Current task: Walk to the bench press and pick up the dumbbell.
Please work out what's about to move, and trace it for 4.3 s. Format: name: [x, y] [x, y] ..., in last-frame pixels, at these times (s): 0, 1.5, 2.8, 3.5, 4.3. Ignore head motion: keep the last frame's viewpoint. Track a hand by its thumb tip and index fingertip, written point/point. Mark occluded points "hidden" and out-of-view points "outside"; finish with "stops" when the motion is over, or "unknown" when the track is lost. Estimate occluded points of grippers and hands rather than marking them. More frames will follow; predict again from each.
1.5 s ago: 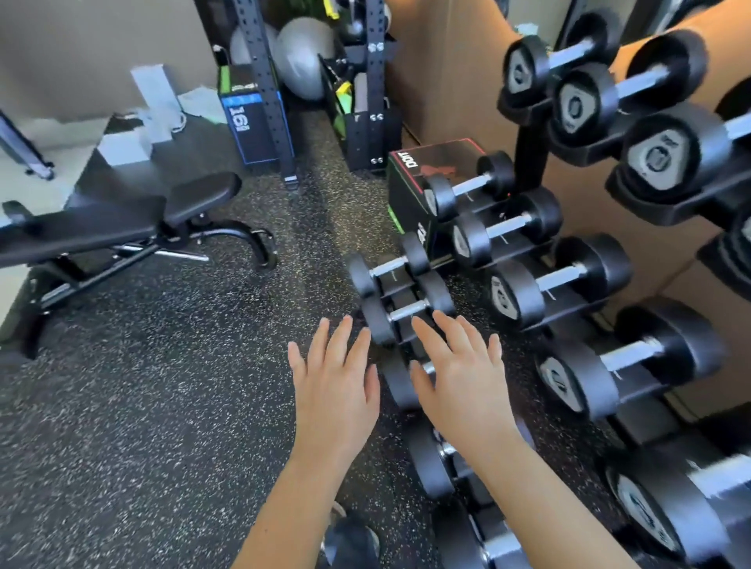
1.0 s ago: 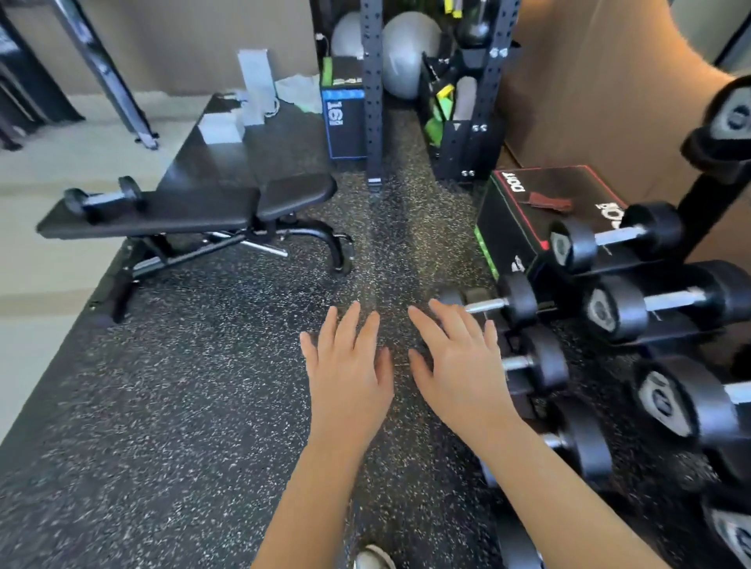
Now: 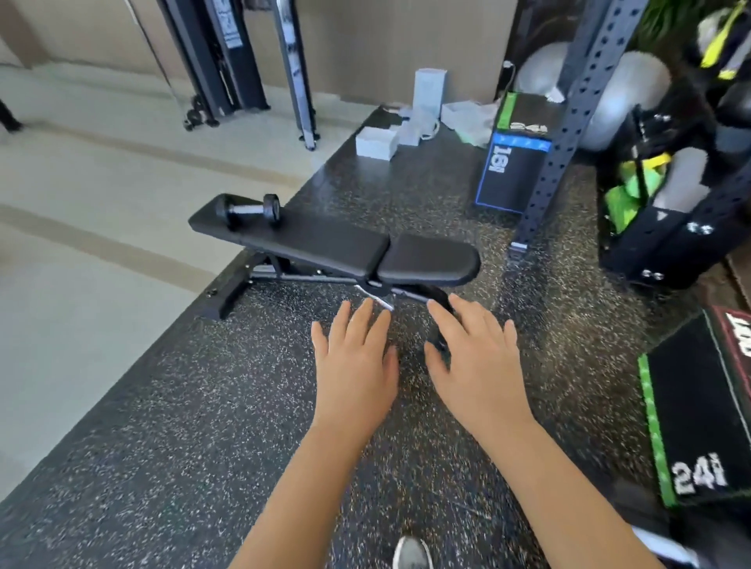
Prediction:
left hand: [388, 351]/[382, 313] [208, 145]/[200, 133] [216, 186]/[211, 181] [229, 204]/[221, 198] [228, 208]/[224, 196]
right hand: [429, 347]/[434, 306] [219, 131]/[217, 117] [233, 187]/[227, 184] [245, 210]/[235, 208] [249, 213]/[233, 215]

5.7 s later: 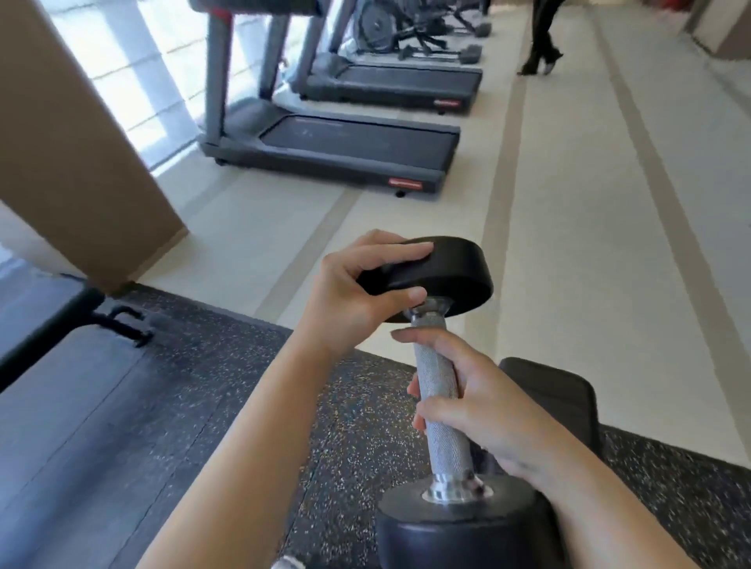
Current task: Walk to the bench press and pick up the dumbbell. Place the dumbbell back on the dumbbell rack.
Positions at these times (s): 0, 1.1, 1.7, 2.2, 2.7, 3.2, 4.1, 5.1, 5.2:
small black dumbbell with chrome handle: [444, 405] outside outside outside hidden hidden hidden hidden hidden
left hand: [426, 291]/[426, 236] outside outside unknown
right hand: [413, 408]/[386, 340] outside outside unknown

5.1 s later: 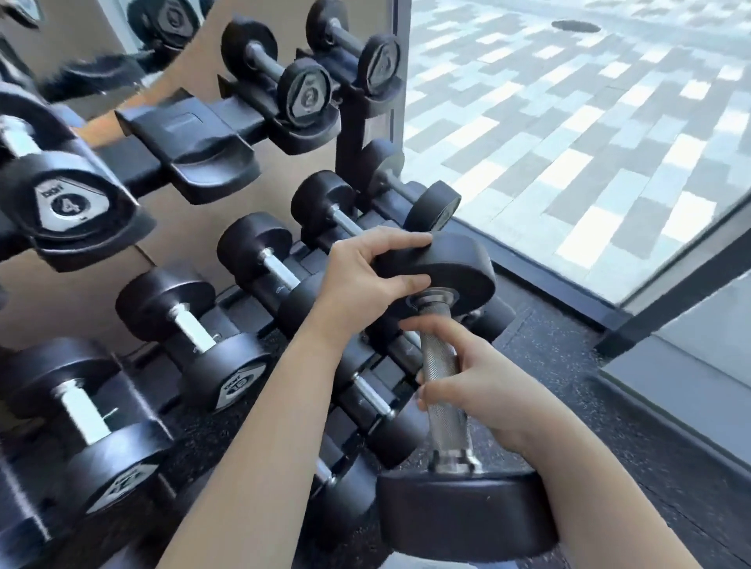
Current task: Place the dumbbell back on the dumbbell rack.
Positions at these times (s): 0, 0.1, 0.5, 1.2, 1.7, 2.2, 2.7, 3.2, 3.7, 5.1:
small black dumbbell with chrome handle: [444, 389] [475, 345] [559, 274] outside outside [488, 231] [340, 193] [266, 143] [203, 107] [167, 80]
left hand: [428, 281]/[430, 235] [451, 248]/[452, 204] [525, 187]/[527, 139] outside [719, 188]/[726, 143] [443, 166]/[436, 128] [296, 143]/[277, 103] [218, 102]/[194, 66] [156, 60]/[129, 23] [182, 110]/[165, 74]
right hand: [420, 397]/[392, 326] [451, 356]/[423, 291] [533, 288]/[507, 225] outside/[744, 238] [748, 289]/[716, 230] [467, 249]/[432, 203] [330, 209]/[288, 174] [260, 161]/[215, 128] [198, 117]/[154, 88] [180, 98]/[169, 87]

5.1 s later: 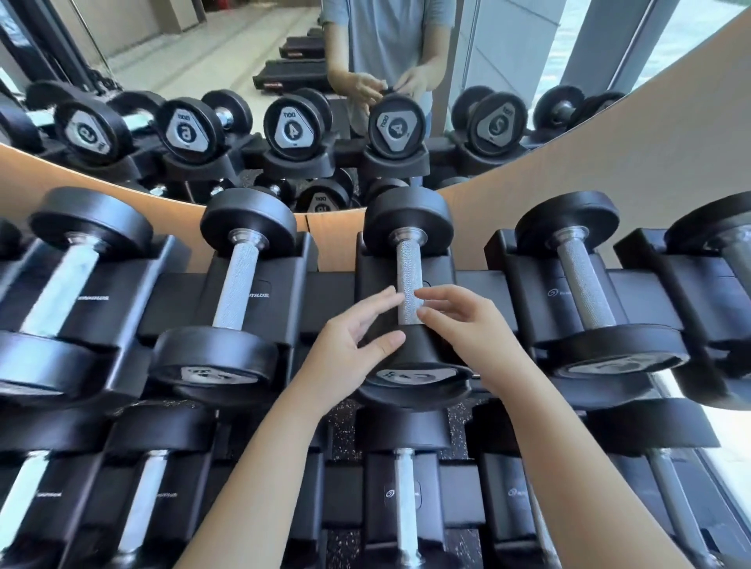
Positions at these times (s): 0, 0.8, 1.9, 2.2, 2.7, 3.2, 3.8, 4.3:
left hand: [402, 336]/[411, 291] [396, 362]/[388, 314] [394, 362]/[392, 312] [395, 365]/[388, 318] [423, 361]/[415, 312] [397, 363]/[393, 313] [387, 362]/[385, 313] [395, 360]/[393, 310]
right hand: [414, 309]/[409, 293] [429, 355]/[426, 320] [413, 357]/[418, 305] [425, 359]/[427, 313] [448, 366]/[450, 326] [439, 363]/[445, 321] [443, 361]/[445, 322] [445, 364]/[450, 326]

